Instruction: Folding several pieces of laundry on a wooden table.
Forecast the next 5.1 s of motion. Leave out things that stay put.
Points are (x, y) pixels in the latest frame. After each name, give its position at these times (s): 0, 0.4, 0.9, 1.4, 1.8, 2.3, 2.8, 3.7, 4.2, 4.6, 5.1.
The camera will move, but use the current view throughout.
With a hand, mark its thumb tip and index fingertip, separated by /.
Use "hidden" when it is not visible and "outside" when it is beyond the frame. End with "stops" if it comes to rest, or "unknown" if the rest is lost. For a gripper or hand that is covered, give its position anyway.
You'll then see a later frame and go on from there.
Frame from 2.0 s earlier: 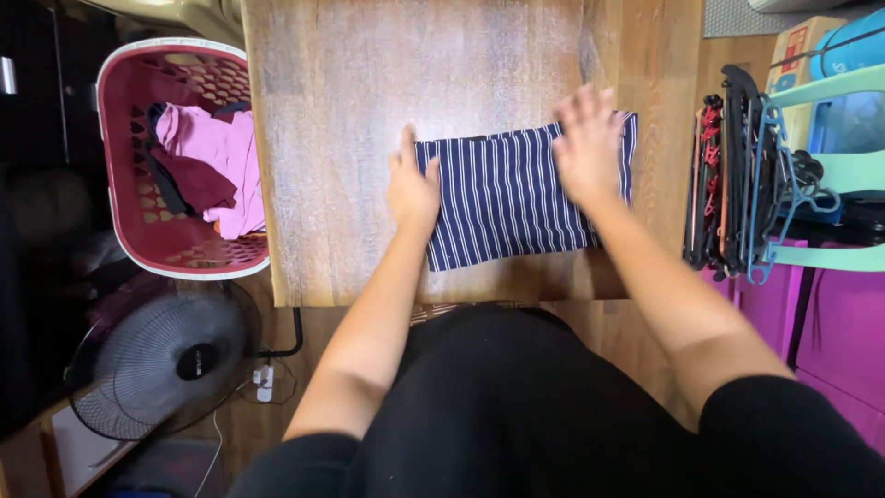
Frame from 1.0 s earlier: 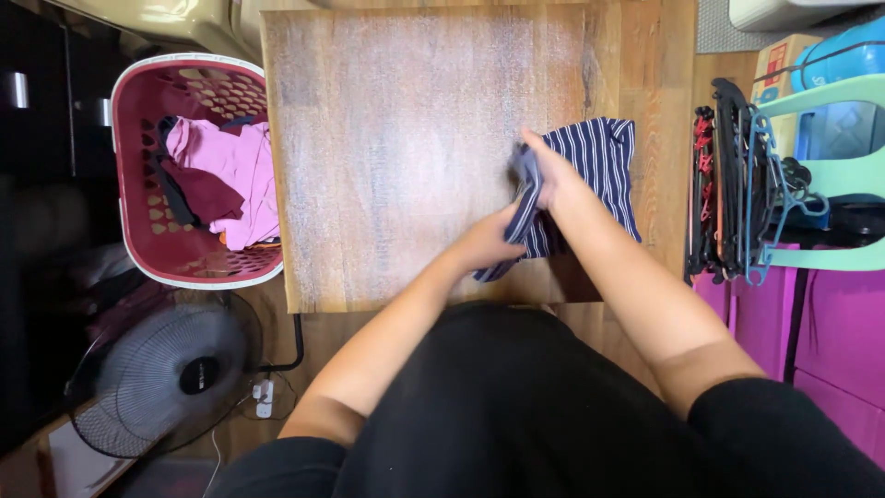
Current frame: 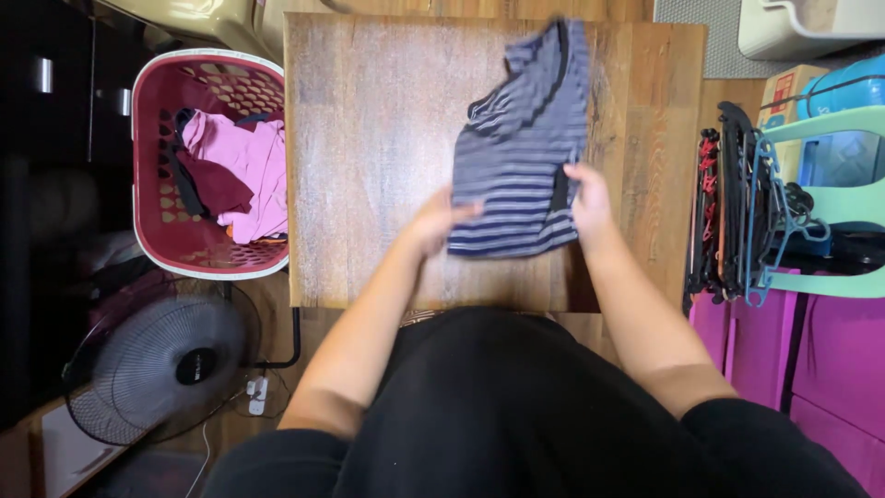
navy and white striped shirt: (523, 163) (513, 212) (491, 204) (489, 190) (498, 200) (492, 174) (616, 255) outside outside outside outside
left hand: (486, 205)/(481, 183) (472, 254)/(462, 242) (456, 132)/(462, 125) (443, 258)/(447, 244) (446, 183)/(439, 155) (452, 178)/(415, 155) (589, 242)/(584, 234) outside outside outside (747, 473)/(812, 458)
right hand: (569, 170)/(553, 161) (560, 245)/(566, 227) (527, 116)/(521, 112) (568, 229)/(550, 207) (552, 195)/(549, 181) (541, 170)/(570, 158) (627, 274)/(637, 259) outside outside outside outside

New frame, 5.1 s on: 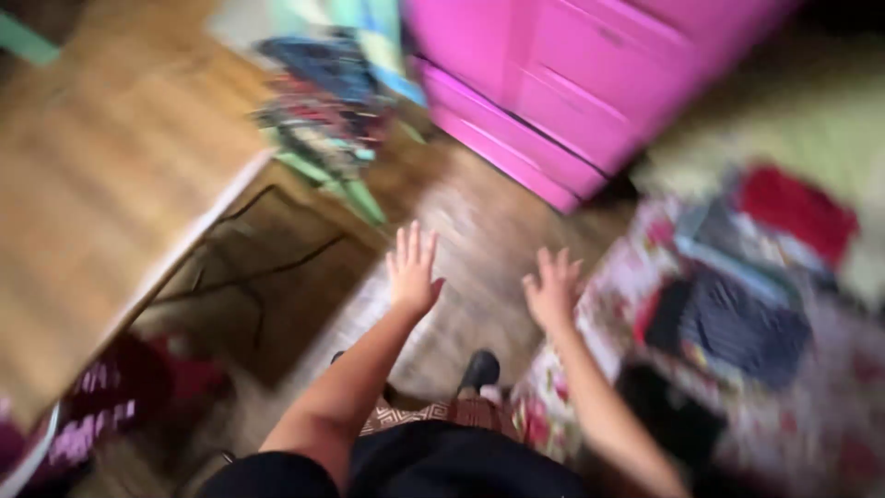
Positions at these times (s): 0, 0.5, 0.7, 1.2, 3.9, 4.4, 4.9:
pink t-shirt: outside outside outside outside outside (106, 419) (163, 385)
left hand: (444, 282)/(435, 230) (243, 354)/(185, 328) (208, 394)/(146, 382) (235, 443)/(183, 436) outside (224, 394)/(219, 367) outside
right hand: (529, 277)/(546, 249) (306, 305)/(298, 268) (257, 328)/(238, 294) (251, 389)/(224, 369) unknown

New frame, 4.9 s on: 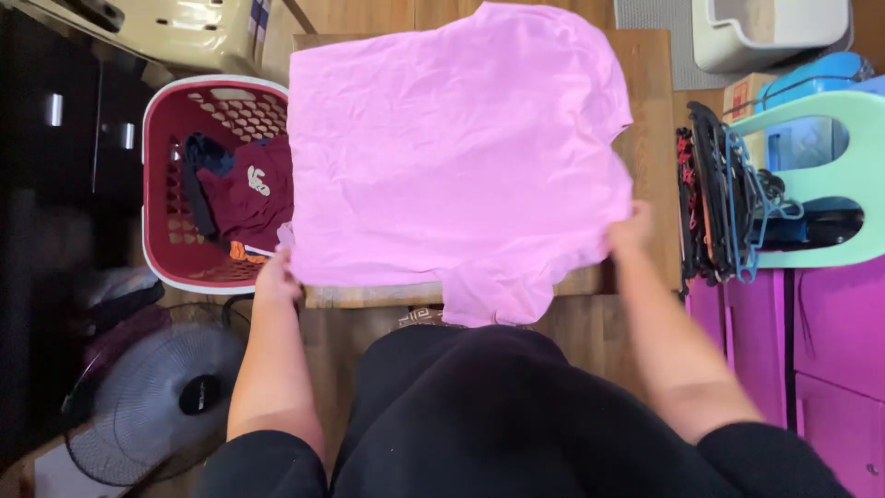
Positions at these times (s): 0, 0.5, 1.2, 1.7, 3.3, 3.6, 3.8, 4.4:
pink t-shirt: (459, 163) (490, 168) (519, 195) (515, 175) outside (544, 95) (548, 116) (531, 128)
left hand: (287, 241)/(294, 243) (309, 289)/(300, 273) (331, 339)/(323, 336) (325, 179)/(322, 179) outside (360, 183)/(361, 151) (366, 223)/(361, 184) (488, 167)/(475, 138)
right hand: (607, 230)/(629, 207) (629, 262)/(665, 264) (640, 370)/(637, 363) (696, 153)/(706, 139) outside (740, 160)/(729, 155) (740, 190)/(726, 178) (655, 150)/(665, 126)

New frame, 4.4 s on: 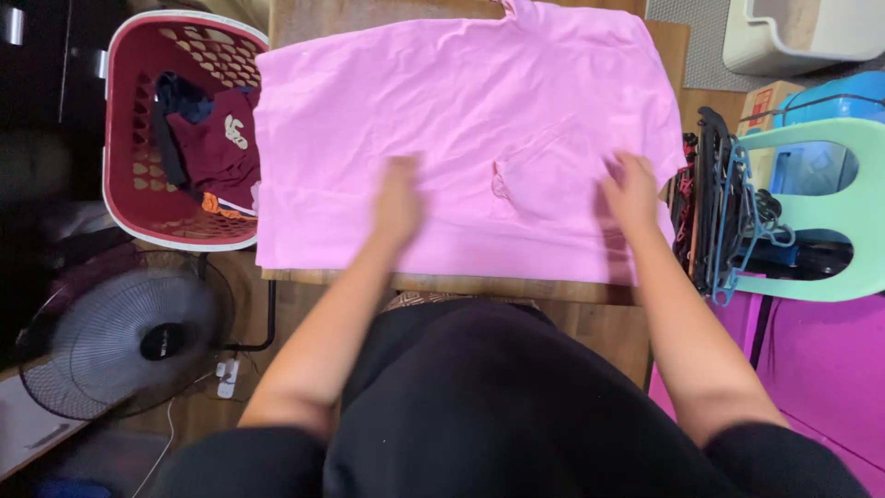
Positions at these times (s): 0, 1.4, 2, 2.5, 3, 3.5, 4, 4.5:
pink t-shirt: (470, 149) (444, 165) (451, 91) (457, 56) (442, 55) (418, 126) (401, 173) (404, 172)
left hand: (421, 190)/(409, 156) (451, 267)/(478, 256) outside outside outside (190, 91)/(187, 82) (186, 135)/(174, 122) (425, 143)/(418, 113)
right hand: (606, 177)/(619, 153) (535, 270)/(535, 227) outside outside outside (576, 146)/(599, 119) (555, 197)/(581, 169) (546, 179)/(554, 175)

